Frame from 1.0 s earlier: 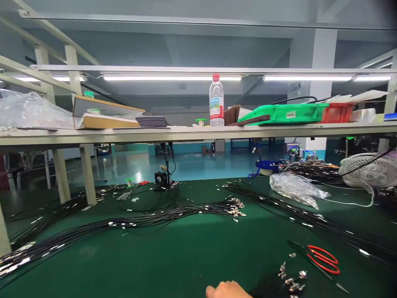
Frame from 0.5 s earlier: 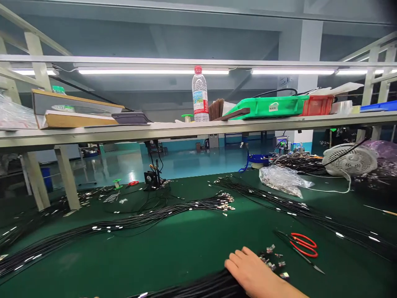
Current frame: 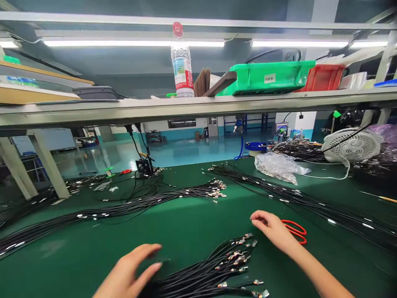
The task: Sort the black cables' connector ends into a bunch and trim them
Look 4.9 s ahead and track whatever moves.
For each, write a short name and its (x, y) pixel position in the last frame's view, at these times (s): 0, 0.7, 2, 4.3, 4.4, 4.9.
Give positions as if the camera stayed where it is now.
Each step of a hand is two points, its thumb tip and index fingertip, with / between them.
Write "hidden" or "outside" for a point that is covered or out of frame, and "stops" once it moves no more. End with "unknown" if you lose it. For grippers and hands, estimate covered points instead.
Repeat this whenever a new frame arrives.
bunch of black cables with metal connectors: (208, 269) (241, 238) (245, 232) (240, 234) (239, 233) (238, 228)
right hand: (254, 220)/(250, 222) (255, 225)/(256, 232) (254, 220)/(261, 233) (259, 219)/(254, 216) (250, 218)/(248, 217) (248, 225)/(245, 225)

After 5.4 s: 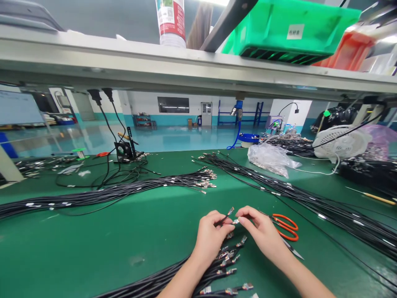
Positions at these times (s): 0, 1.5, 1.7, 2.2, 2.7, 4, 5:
bunch of black cables with metal connectors: (223, 221) (223, 222) (224, 221) (226, 222) (206, 207) (131, 160) (218, 222)
left hand: (232, 227)/(233, 227) (238, 229)/(236, 227) (237, 225)/(235, 230) (236, 226)/(238, 231) (212, 192)/(214, 203) (149, 151)/(154, 160) (232, 233)/(228, 238)
right hand: (242, 218)/(239, 221) (239, 218)/(239, 228) (240, 218)/(241, 230) (240, 218)/(242, 229) (231, 233)/(222, 224) (222, 235)/(222, 244) (234, 221)/(239, 238)

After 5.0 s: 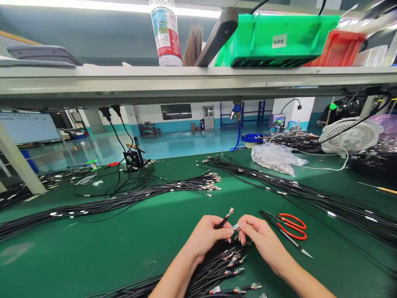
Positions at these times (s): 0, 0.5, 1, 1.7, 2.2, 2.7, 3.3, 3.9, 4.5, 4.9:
bunch of black cables with metal connectors: (223, 223) (223, 224) (227, 223) (206, 204) (221, 223) (218, 222) (219, 223) (207, 207) (216, 220) (218, 219)
left hand: (236, 232)/(234, 237) (236, 234)/(233, 237) (233, 219)/(238, 236) (214, 203)/(215, 209) (232, 242)/(230, 237) (231, 238)/(228, 235) (232, 238)/(229, 239) (216, 207)/(215, 216) (227, 239)/(225, 235) (229, 234)/(224, 237)
right hand: (238, 221)/(244, 237) (240, 223)/(244, 239) (242, 220)/(246, 237) (238, 236)/(234, 238) (235, 232)/(231, 234) (238, 228)/(242, 239) (239, 227)/(244, 242) (234, 240)/(230, 248) (237, 222)/(241, 232) (240, 221)/(243, 231)

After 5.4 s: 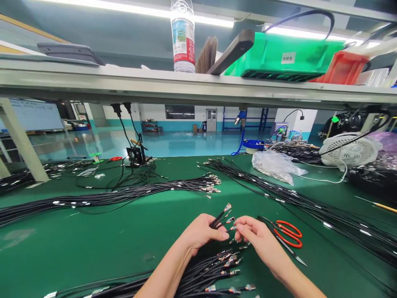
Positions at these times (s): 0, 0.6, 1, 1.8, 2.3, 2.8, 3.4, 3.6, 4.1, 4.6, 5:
left hand: (231, 240)/(224, 236) (229, 236)/(222, 234) (222, 220)/(217, 226) (230, 241)/(223, 239) (224, 234)/(220, 234) (230, 232)/(225, 238) (230, 229)/(227, 237) (231, 237)/(225, 238) (230, 236)/(225, 236) (232, 234)/(230, 230) (233, 232)/(228, 234)
right hand: (237, 224)/(235, 229) (236, 227)/(236, 238) (237, 235)/(235, 237) (237, 226)/(237, 232) (229, 251)/(223, 255) (239, 222)/(244, 233) (239, 221)/(242, 231) (239, 224)/(239, 225) (239, 225)/(239, 222) (237, 227)/(236, 226) (236, 230)/(235, 229)

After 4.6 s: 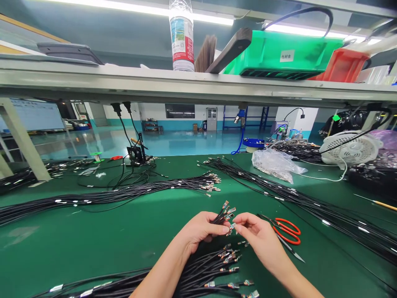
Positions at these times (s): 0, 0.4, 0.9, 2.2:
orange-handled scissors: (283, 229) (283, 229) (283, 229) (255, 225)
left hand: (230, 231)/(229, 227) (231, 229)/(227, 231) (230, 226)/(225, 233) (229, 236)/(216, 225)
right hand: (236, 224)/(235, 223) (234, 227)/(233, 226) (235, 227)/(234, 225) (253, 230)/(248, 220)

